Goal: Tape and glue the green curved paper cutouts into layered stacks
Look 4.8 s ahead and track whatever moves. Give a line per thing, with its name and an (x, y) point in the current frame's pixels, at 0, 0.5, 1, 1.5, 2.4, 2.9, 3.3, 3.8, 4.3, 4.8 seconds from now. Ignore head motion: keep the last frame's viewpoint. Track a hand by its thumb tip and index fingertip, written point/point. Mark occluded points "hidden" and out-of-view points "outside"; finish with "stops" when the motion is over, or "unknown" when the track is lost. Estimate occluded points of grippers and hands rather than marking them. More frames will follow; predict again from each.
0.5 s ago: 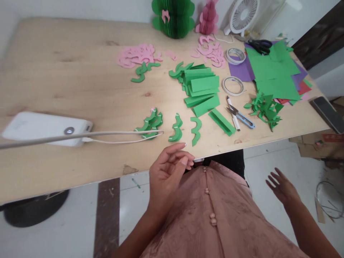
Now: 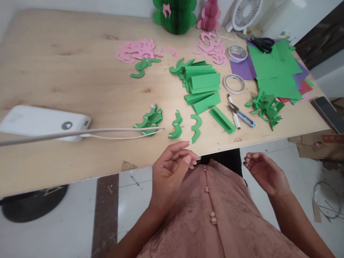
green wavy paper cutout with white tape bits: (177, 125) (177, 125) (177, 125) (177, 125) (177, 125) (177, 125) (177, 125) (178, 124) (184, 134) (187, 133)
tiny piece of white double-sided tape: (190, 142) (190, 145) (188, 143) (191, 145) (194, 142) (194, 144) (197, 140) (201, 132) hidden hidden
left hand: (190, 156)/(189, 145) (192, 158)/(192, 147) (189, 153)/(189, 146) (193, 151)/(193, 149) (193, 151)/(194, 144) (192, 150)/(192, 143) (178, 146)/(181, 135) (173, 133)/(176, 120) (177, 140)/(178, 129) (183, 139)/(184, 132)
right hand: (262, 155)/(256, 158) (221, 146)/(216, 148) (194, 144)/(192, 143) (193, 144)/(193, 148) (197, 142)/(196, 145) (194, 142)/(194, 147) (199, 137)/(200, 141) (205, 133)/(202, 132) (195, 139)/(189, 126) (196, 139)/(190, 125)

